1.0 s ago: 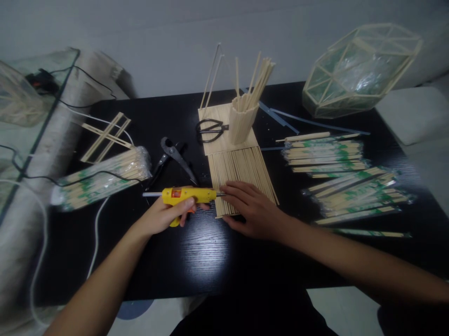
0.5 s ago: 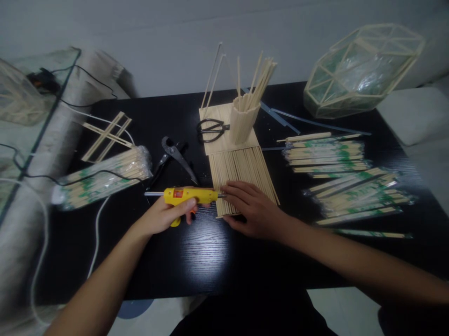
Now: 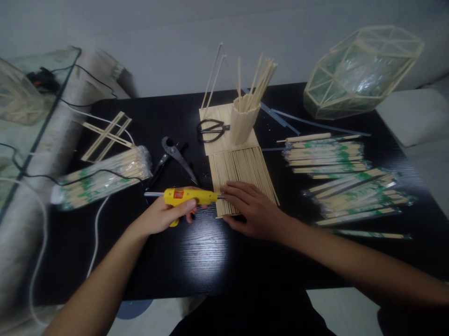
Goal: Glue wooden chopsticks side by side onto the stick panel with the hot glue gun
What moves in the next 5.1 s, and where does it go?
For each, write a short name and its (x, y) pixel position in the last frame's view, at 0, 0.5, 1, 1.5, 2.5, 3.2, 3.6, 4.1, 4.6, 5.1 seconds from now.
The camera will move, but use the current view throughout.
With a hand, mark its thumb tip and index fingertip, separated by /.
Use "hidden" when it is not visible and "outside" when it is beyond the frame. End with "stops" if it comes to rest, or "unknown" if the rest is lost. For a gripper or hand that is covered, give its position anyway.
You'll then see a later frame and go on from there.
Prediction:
yellow hot glue gun: (188, 196) (187, 200) (193, 206) (194, 208) (194, 208) (194, 206) (194, 205) (193, 204) stops
left hand: (197, 201)/(205, 202) (197, 208)/(194, 213) (204, 214)/(192, 219) (206, 216)/(191, 223) (204, 217)/(193, 221) (203, 215)/(194, 218) (203, 214)/(194, 218) (204, 212)/(195, 217) (204, 209)/(195, 212) (202, 209)/(197, 205)

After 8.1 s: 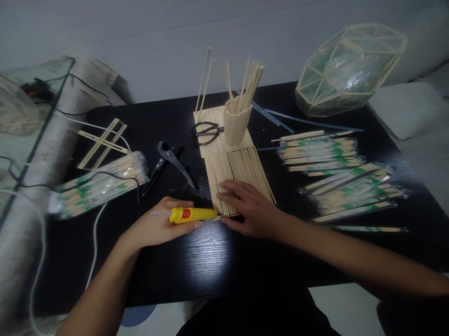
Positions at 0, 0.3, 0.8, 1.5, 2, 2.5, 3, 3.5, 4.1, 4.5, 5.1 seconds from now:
yellow hot glue gun: (193, 215) (193, 216) (190, 207) (192, 211) (191, 209) (165, 192) (187, 196) stops
left hand: (200, 223)/(197, 218) (199, 224)/(198, 219) (198, 214)/(193, 209) (199, 218)/(196, 215) (199, 217)/(196, 211) (187, 204)/(184, 202) (204, 199)/(209, 195) (205, 200)/(211, 195) stops
right hand: (222, 217)/(216, 198) (222, 217)/(215, 198) (222, 217)/(214, 198) (222, 217)/(214, 198) (222, 217)/(214, 198) (222, 217)/(218, 203) (223, 216)/(221, 209) stops

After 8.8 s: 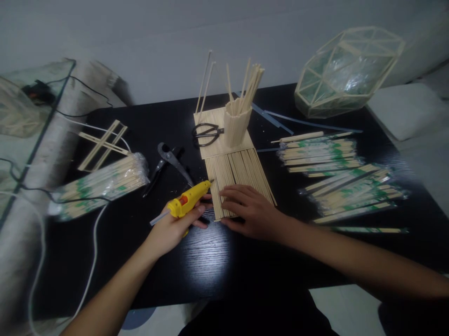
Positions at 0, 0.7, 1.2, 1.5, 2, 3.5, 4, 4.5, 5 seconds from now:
yellow hot glue gun: (189, 199) (189, 199) (190, 199) (190, 199) (191, 199) (174, 190) (183, 190) (181, 191) (183, 194)
left hand: (207, 205)/(210, 203) (208, 206)/(209, 206) (208, 206)/(210, 204) (209, 206)/(210, 204) (210, 206)/(211, 194) (187, 193)/(185, 198) (198, 194)/(191, 202) (190, 195)/(182, 201) (192, 196)/(183, 204)

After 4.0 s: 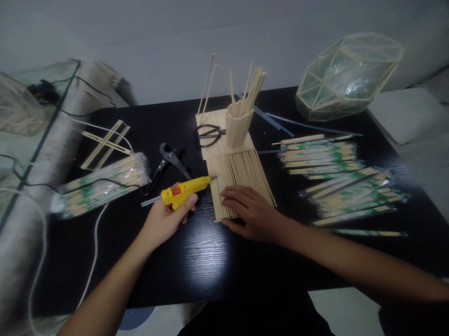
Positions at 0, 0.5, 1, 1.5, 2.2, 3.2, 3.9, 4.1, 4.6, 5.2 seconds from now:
yellow hot glue gun: (184, 190) (182, 191) (184, 194) (178, 191) (189, 209) (195, 213) (195, 211) (194, 211) (193, 208) (193, 207)
left hand: (199, 194)/(192, 202) (191, 195)/(183, 201) (193, 196)/(183, 204) (188, 193)/(182, 200) (197, 216)/(184, 219) (203, 219)/(182, 223) (202, 218)/(184, 222) (202, 217)/(185, 221) (202, 214)/(185, 219) (202, 212)/(185, 218)

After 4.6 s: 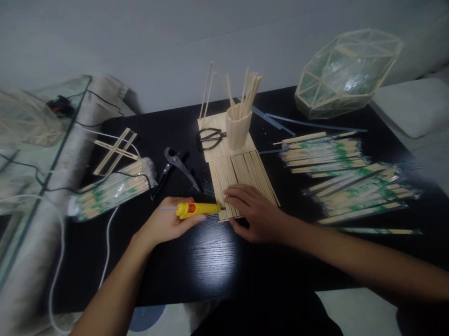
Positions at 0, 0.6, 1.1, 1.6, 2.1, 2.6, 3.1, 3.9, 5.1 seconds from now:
yellow hot glue gun: (197, 209) (197, 208) (197, 206) (194, 201) (197, 208) (198, 211) (200, 214) (199, 212) (189, 193)
left hand: (206, 215)/(190, 220) (206, 213)/(190, 218) (206, 211)/(189, 217) (202, 205)/(190, 213) (205, 212)/(192, 218) (207, 217)/(192, 221) (208, 220)/(193, 224) (207, 218)/(192, 223) (203, 199)/(206, 194)
right hand: (232, 217)/(221, 204) (232, 218)/(220, 201) (231, 217)/(220, 201) (231, 217)/(219, 192) (231, 218)/(220, 197) (230, 218)/(220, 199) (230, 217)/(220, 199) (232, 218)/(219, 199) (232, 218)/(226, 209)

